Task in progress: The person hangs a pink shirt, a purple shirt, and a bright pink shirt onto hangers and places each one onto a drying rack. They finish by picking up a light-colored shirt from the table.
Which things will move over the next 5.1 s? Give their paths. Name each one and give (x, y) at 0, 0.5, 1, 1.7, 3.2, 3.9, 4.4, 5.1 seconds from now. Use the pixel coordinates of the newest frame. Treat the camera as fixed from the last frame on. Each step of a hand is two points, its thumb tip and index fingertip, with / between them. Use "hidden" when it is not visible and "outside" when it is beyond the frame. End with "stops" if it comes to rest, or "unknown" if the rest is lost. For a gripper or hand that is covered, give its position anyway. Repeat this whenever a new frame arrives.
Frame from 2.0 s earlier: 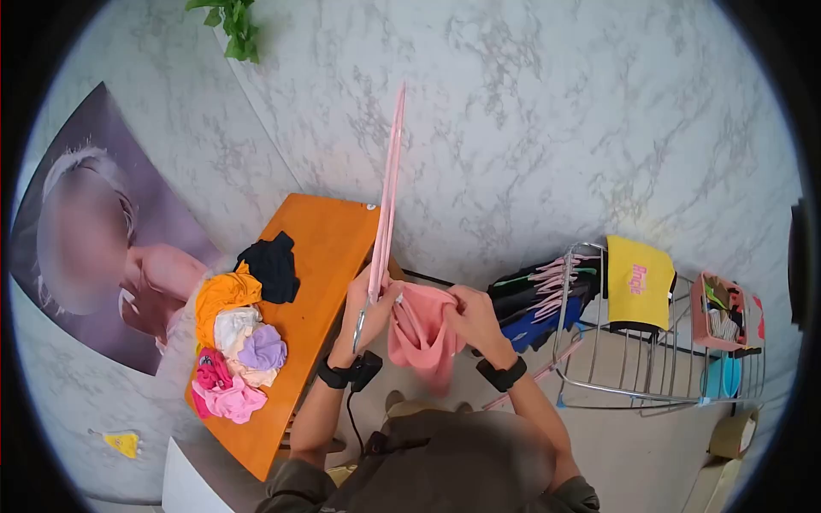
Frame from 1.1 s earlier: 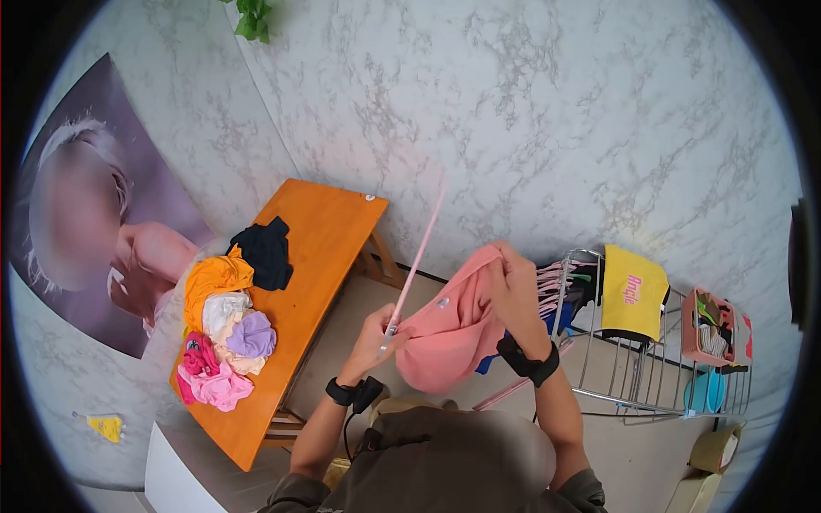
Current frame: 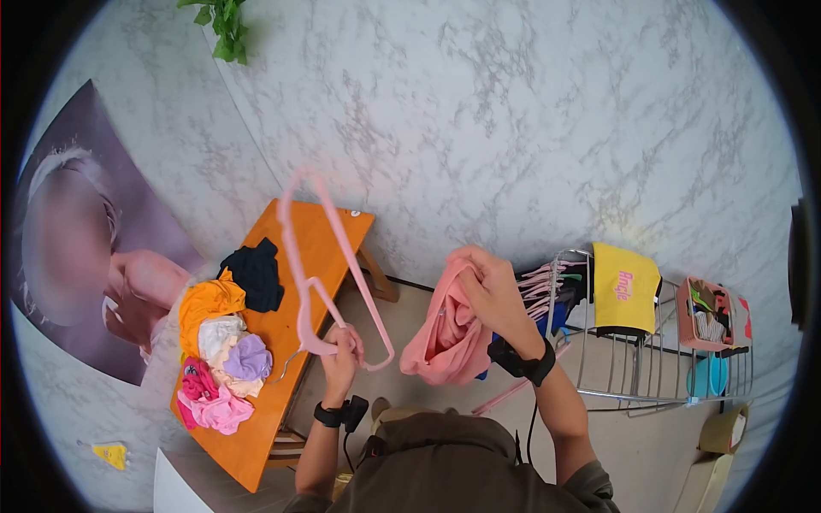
pink shirt: (448, 333) (452, 336) (453, 337) (434, 355) (432, 359) (442, 362) (442, 369) (434, 358)
pink hanger: (331, 276) (356, 257) (422, 277) (426, 326) (422, 333) (432, 338) (437, 337) (440, 328)
left hand: (341, 327)/(355, 340) (381, 334)/(402, 340) (407, 324)/(412, 335) (395, 358)/(381, 357) (406, 344)/(391, 349) (391, 359)/(394, 348) (387, 351)/(386, 347) (369, 340)/(364, 324)
right hand: (467, 269)/(452, 262) (457, 267)/(444, 263) (460, 274)/(443, 267) (496, 291)/(493, 286) (474, 322)/(470, 306) (478, 339)/(473, 331) (483, 339)/(479, 331) (489, 333)/(483, 325)

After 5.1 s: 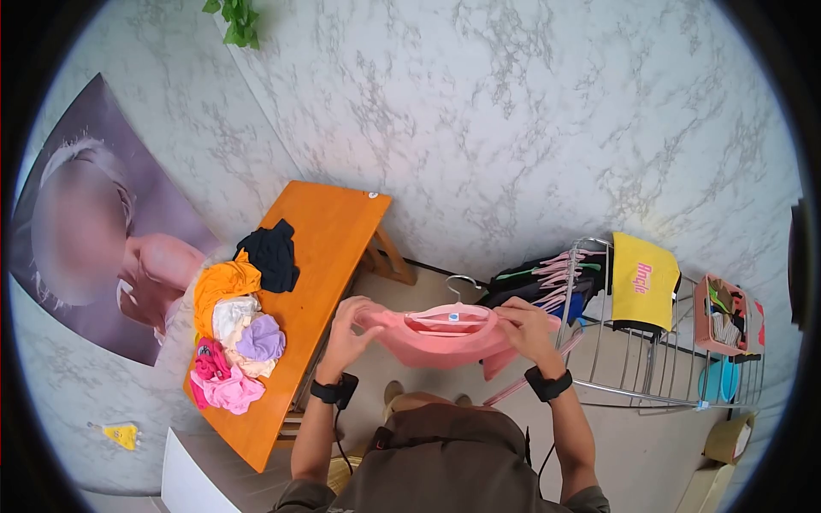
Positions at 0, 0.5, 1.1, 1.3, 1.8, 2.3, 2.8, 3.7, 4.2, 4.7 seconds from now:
pink shirt: (444, 344) (444, 338) (443, 336) (447, 338) (445, 329) (436, 337) (433, 338) (445, 349) (498, 351) (519, 341)
pink hanger: (452, 313) (463, 311) (457, 304) (454, 307) (422, 302) (411, 310) (404, 314) (450, 338) (525, 334) (539, 324)
left hand: (378, 323)/(374, 307) (356, 320)/(356, 315) (350, 331)/(344, 314) (366, 318)/(359, 297) (359, 309)/(362, 306) (353, 319)/(353, 318) (346, 327)/(346, 325) (393, 352)/(395, 349) (495, 345)/(498, 338) (514, 333)/(515, 328)
right hand: (501, 320)/(496, 312) (516, 315)/(512, 305) (513, 311)/(510, 302) (510, 314)/(505, 305) (541, 309)/(536, 292) (538, 310)/(527, 293) (528, 314)/(532, 314) (544, 342)/(550, 337) (523, 387)/(533, 386) (527, 376)/(531, 380)

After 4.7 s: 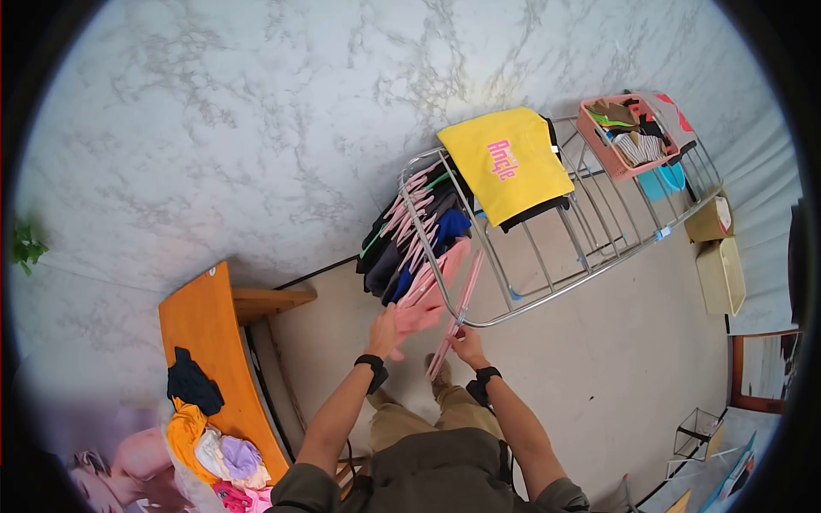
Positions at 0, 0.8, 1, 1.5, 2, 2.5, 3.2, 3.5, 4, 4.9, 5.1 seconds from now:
pink shirt: (427, 292) (412, 298) (416, 294) (433, 276) (426, 285) stops
pink hanger: (421, 282) (414, 274) (415, 270) (422, 261) (424, 266) (424, 266) hidden hidden hidden hidden hidden
purple shirt: (240, 455) (240, 455) (240, 455) (240, 455) (240, 455) (240, 455) (240, 455) (240, 455) (243, 460) (182, 497) (188, 500)
pink hanger: hidden (449, 333) (449, 333) (439, 349) (422, 391) (326, 427) (245, 494) outside outside outside outside
left hand: (396, 317)/(394, 311) (365, 288)/(369, 283) (365, 290)/(371, 284) (396, 301)/(394, 288) (387, 406)/(390, 401) (318, 463)/(318, 456) (261, 509)/(252, 502) outside outside outside outside
right hand: (447, 337)/(454, 336) (445, 341)/(448, 337) (444, 341)/(447, 339) (441, 348)/(442, 348) (410, 397)/(412, 396) (321, 448)/(318, 447) (246, 501)/(249, 502) (245, 486)/(240, 479) (234, 465)/(228, 462) (149, 489)/(151, 490) (154, 494)/(158, 495)

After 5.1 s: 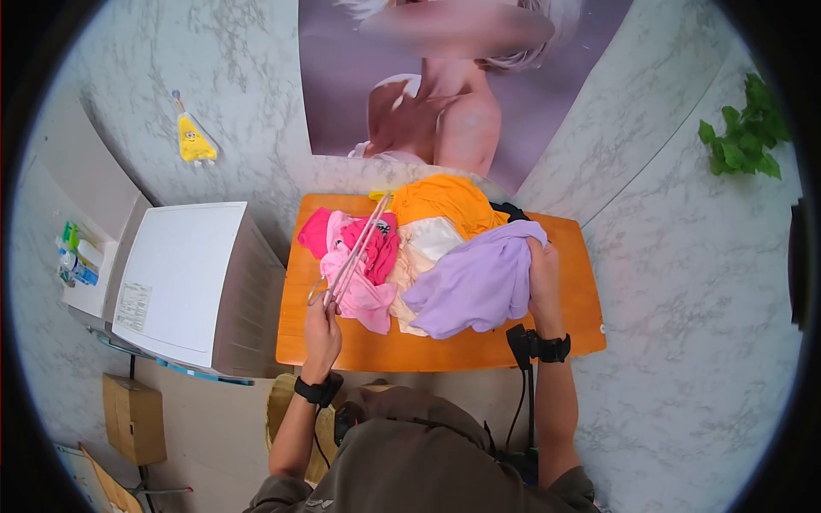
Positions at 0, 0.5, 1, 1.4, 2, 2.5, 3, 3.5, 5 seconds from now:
purple shirt: (477, 280) (462, 261) (421, 277) (404, 274) (486, 287) (568, 375) (567, 476) (563, 500) (581, 480)
pink hanger: (358, 256) (366, 214) (421, 209) (415, 195) (438, 210) (589, 296) (637, 477) (618, 487) (605, 436)
left hand: (331, 301)/(332, 298) (372, 267)/(371, 254) (397, 264)/(394, 239) (384, 236)/(386, 227) (411, 257)/(404, 238) (553, 327)/(553, 311) (619, 482)/(623, 472) (600, 485)/(608, 479) (580, 440)/(578, 434)
right hand: (527, 236)/(514, 233) (512, 223)/(498, 213) (464, 246)/(453, 232) (461, 254)/(470, 229) (606, 282)/(606, 274) (636, 442)/(639, 430) (588, 471)/(597, 464) outside/(578, 507) outside/(626, 506)

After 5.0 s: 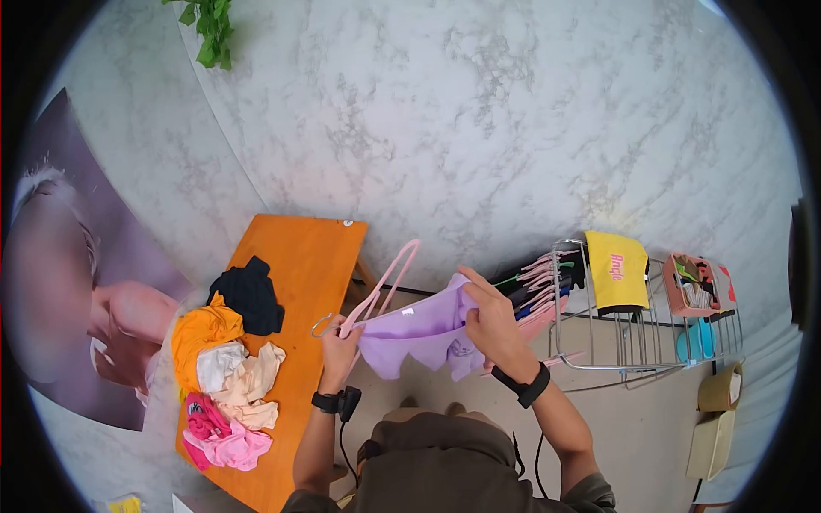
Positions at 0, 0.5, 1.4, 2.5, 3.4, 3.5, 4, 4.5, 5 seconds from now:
purple shirt: (418, 332) (426, 332) (432, 310) (421, 350) (421, 340) (421, 341) (426, 347) (414, 359) (402, 352)
pink hanger: (377, 292) (310, 273) (413, 258) (421, 325) (391, 327) (388, 328) (381, 331) (392, 337) (423, 318)
left hand: (363, 327)/(355, 329) (267, 330)/(291, 348) (338, 311)/(365, 326) (428, 325)/(426, 324) (393, 325)/(390, 325) (391, 326)/(381, 331) (380, 331)/(368, 335) (386, 326)/(375, 333) (356, 331)/(360, 306)
right hand: (478, 309)/(466, 289) (454, 314)/(437, 289) (474, 283)/(453, 239) (469, 328)/(466, 310) (496, 328)/(491, 317) (499, 329)/(495, 320) (512, 338)/(505, 330) (497, 336)/(492, 305) (475, 324)/(479, 319)

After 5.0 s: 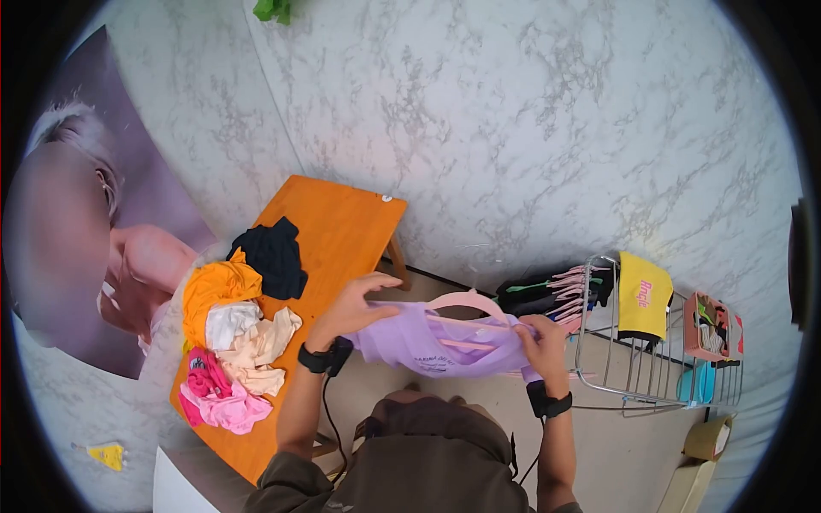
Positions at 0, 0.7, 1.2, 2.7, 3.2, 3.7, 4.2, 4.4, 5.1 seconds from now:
purple shirt: (439, 344) (441, 327) (425, 321) (544, 369) (560, 351) (563, 337) (553, 338) stops
pink hanger: (467, 312) (488, 305) (445, 304) (559, 366) (566, 333) (564, 322) (561, 328) stops
pink hanger: hidden hidden hidden hidden (626, 353) (626, 353) (613, 362) (603, 360) (606, 349)
left hand: (394, 315)/(403, 289) (336, 315)/(336, 307) (366, 302)/(368, 287) (522, 371)/(519, 370) (543, 337)/(545, 334) (535, 333)/(540, 322) (543, 385)/(545, 382) (545, 379)/(550, 376) (514, 366)/(521, 363)
right hand: (516, 327)/(521, 322) (535, 322)/(539, 317) (488, 316)/(493, 312) (547, 398)/(545, 394) (551, 394)/(547, 388) (566, 392)/(563, 389) (563, 384)/(558, 385) (563, 388)/(559, 389) (564, 392)/(563, 389)

